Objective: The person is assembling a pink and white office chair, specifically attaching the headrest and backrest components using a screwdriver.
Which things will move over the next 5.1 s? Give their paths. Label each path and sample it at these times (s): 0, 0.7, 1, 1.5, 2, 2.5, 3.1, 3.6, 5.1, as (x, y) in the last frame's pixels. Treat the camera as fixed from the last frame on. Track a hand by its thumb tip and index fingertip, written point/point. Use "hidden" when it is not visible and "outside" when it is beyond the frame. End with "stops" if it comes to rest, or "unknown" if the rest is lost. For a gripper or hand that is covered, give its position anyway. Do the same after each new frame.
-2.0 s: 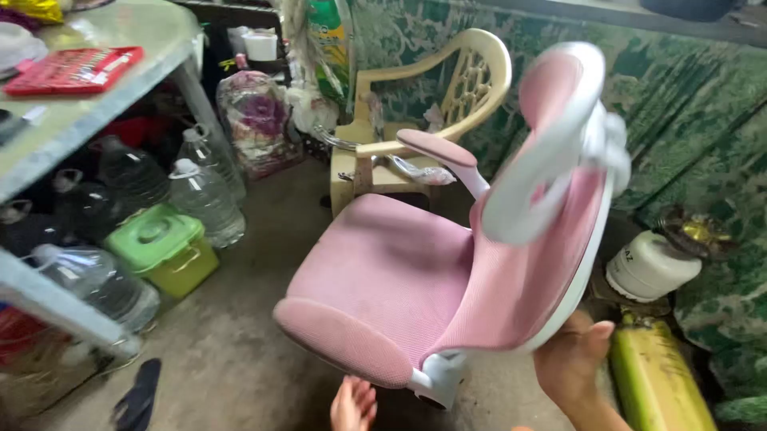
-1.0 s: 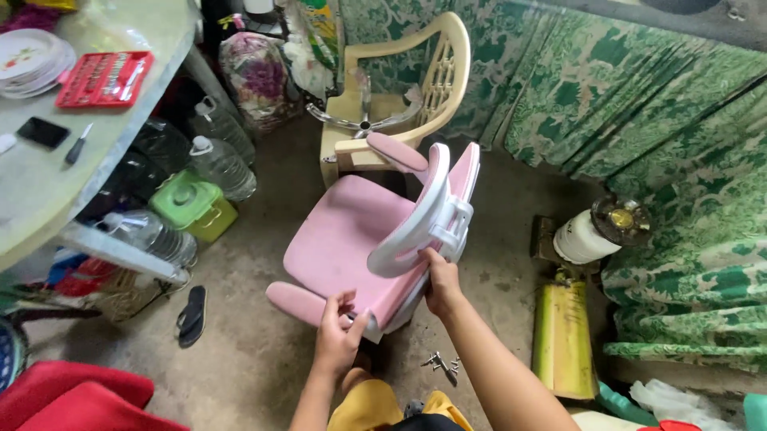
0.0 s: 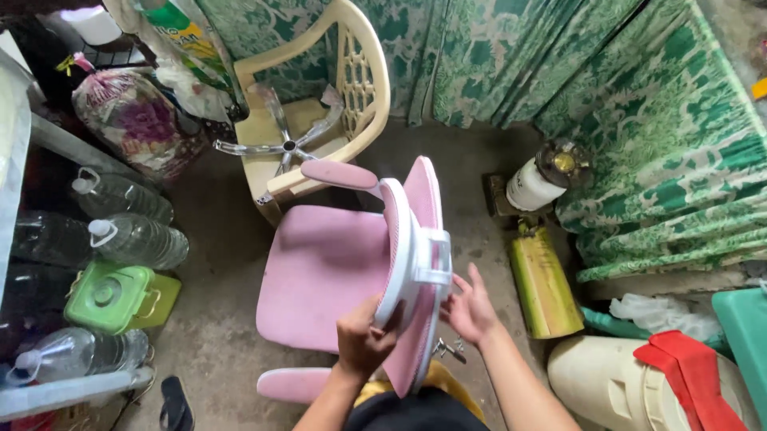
white and pink mesh headrest: (405, 254) (396, 264) (379, 269) (325, 249) (289, 283) (242, 415) outside outside outside
left hand: (402, 306)/(393, 294) (350, 289)/(350, 291) (328, 300)/(336, 303) (264, 305)/(270, 300) (230, 363)/(231, 354) outside outside outside outside
right hand: (472, 266)/(443, 273) (475, 266)/(472, 263) (453, 273)/(450, 259) (445, 254)/(429, 251) (431, 269)/(410, 260) (450, 405)/(378, 299) outside outside outside

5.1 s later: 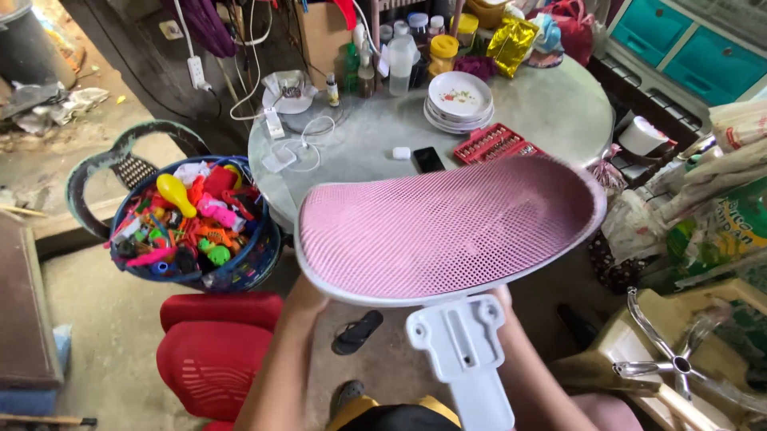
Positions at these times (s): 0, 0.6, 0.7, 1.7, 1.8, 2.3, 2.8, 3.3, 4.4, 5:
white and pink mesh headrest: (446, 245) (454, 240) (455, 247) (423, 220) (414, 219) (412, 245) (441, 215) (451, 197) (453, 132) (473, 98)
small metal socket bit: hidden hidden hidden hidden hidden hidden hidden hidden (496, 163) (510, 121)
left hand: (348, 257)/(358, 241) (389, 255)/(365, 147) (382, 260)/(359, 143) (343, 240)/(316, 149) (348, 241)/(322, 187) (385, 303)/(410, 239) (461, 240)/(431, 190) (478, 210)/(441, 203) (475, 154)/(436, 133) (501, 118)/(464, 103)
right hand: (480, 265)/(456, 264) (411, 259)/(397, 260) (403, 255)/(386, 255) (368, 240)/(344, 238) (367, 249)/(334, 244) (401, 297)/(381, 291) (492, 284)/(479, 288) (541, 214)/(533, 217) (489, 167)/(494, 167) (490, 157)/(491, 154)

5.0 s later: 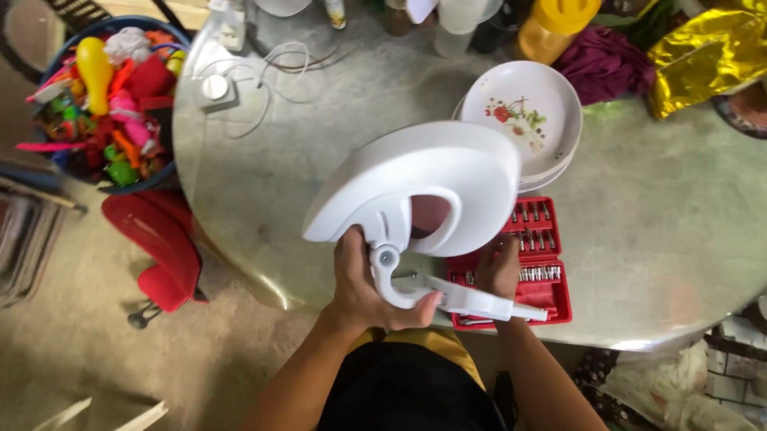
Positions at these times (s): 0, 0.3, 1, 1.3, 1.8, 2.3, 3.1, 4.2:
white and pink mesh headrest: (413, 210) (419, 210) (423, 199) (426, 193) (398, 206) (391, 230) (387, 239) (393, 245)
small metal socket bit: (534, 242) (565, 233) (379, 358) (404, 355) (598, 243) (504, 247) stops
left hand: (431, 291)/(377, 216) (438, 302)/(373, 219) (446, 305)/(374, 221) (446, 294)/(379, 220) (423, 282)/(373, 211) (417, 293)/(375, 231) (412, 301)/(369, 243) (422, 302)/(379, 255)
right hand: (489, 241)/(496, 237) (573, 234)/(564, 225) (429, 292)/(415, 266) (419, 290)/(413, 261) (590, 243)/(587, 240) (494, 246)/(499, 247) (518, 258)/(540, 258) (477, 265)/(484, 225)

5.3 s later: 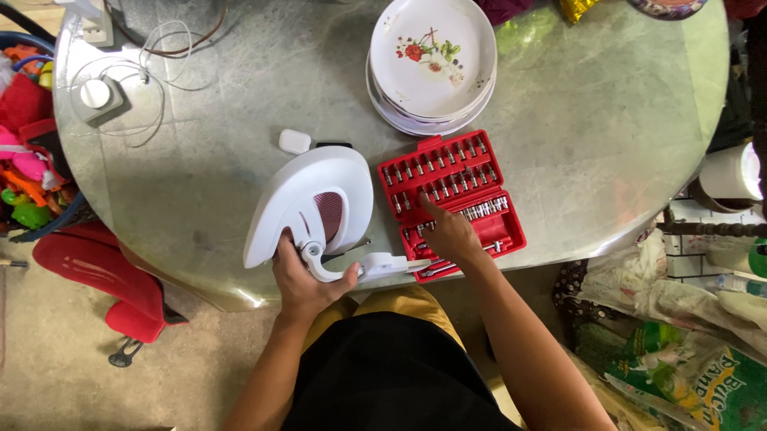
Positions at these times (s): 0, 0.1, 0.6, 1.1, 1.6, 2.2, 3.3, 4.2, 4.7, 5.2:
small metal socket bit: (406, 201) (406, 201) (400, 204) (405, 198) (305, 251) (313, 261) (412, 200) stops
left hand: (356, 266)/(302, 226) (354, 268)/(300, 225) (346, 270)/(293, 222) (343, 273)/(296, 229) (344, 266)/(304, 228) (347, 271)/(304, 226) (346, 267)/(296, 217) (343, 271)/(288, 217) (351, 272)/(296, 217) (351, 275)/(297, 219)
right hand: (425, 232)/(424, 190) (415, 237)/(415, 199) (396, 202)/(402, 202) (403, 199)/(410, 195) (316, 256)/(317, 239) (326, 274)/(329, 259) (397, 229)/(408, 209) (501, 234)/(507, 207) (466, 228)/(450, 209) (441, 242)/(446, 236)

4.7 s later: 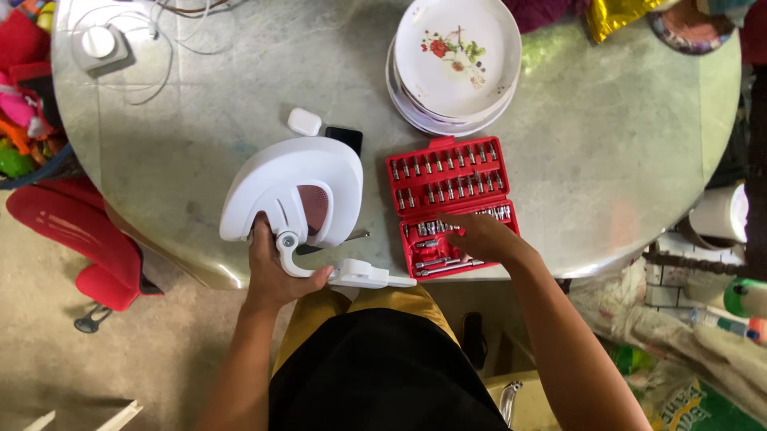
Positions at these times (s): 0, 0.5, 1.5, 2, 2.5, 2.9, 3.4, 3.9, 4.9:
white and pink mesh headrest: (296, 201) (296, 207) (304, 197) (301, 193) (295, 197) (298, 194) (301, 198) (281, 189) (273, 188)
chrome socket adapter: (427, 243) (427, 243) (414, 247) (408, 250) (343, 253) (314, 237) (296, 238) (434, 233) (407, 243)
left hand: (328, 268)/(277, 204) (328, 271)/(279, 207) (315, 267)/(287, 194) (309, 265)/(284, 194) (307, 266)/(279, 197) (312, 264)/(280, 197) (314, 267)/(286, 202) (300, 258)/(266, 192) (294, 258)/(258, 193)
right hand: (450, 237)/(437, 215) (423, 247)/(428, 242) (404, 249)/(420, 241) (408, 253)/(401, 244) (335, 264)/(327, 245) (302, 250)/(306, 230) (287, 246)/(291, 228) (431, 236)/(429, 232) (436, 208)/(430, 192)

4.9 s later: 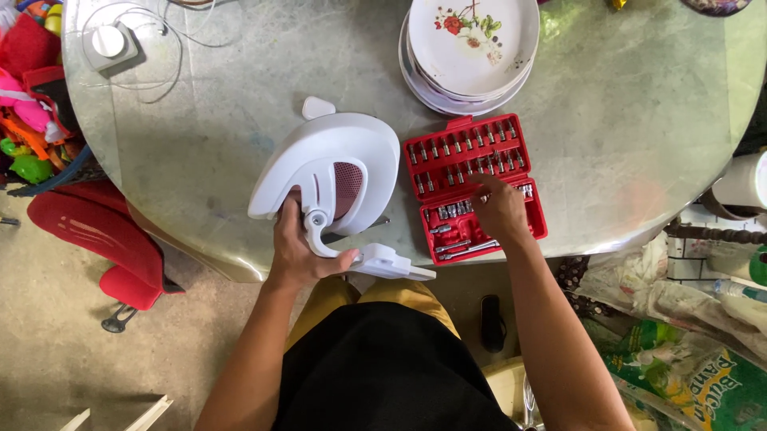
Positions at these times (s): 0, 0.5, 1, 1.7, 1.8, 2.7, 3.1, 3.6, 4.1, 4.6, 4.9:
left hand: (354, 252)/(313, 188) (355, 251)/(316, 187) (353, 250)/(312, 183) (356, 249)/(318, 184) (356, 250)/(315, 182) (342, 254)/(296, 176) (345, 252)/(302, 178) (347, 253)/(305, 180) (350, 255)/(310, 180) (351, 251)/(314, 181) (343, 248)/(305, 176)
right hand: (476, 196)/(469, 181) (450, 180)/(456, 174) (451, 180)/(460, 180) (475, 183)/(478, 172) (479, 180)/(479, 172) (491, 202)/(492, 165) (496, 200)/(494, 168) (508, 197)/(507, 180) (503, 213)/(511, 178) (492, 221)/(515, 177) (456, 239)/(474, 203)

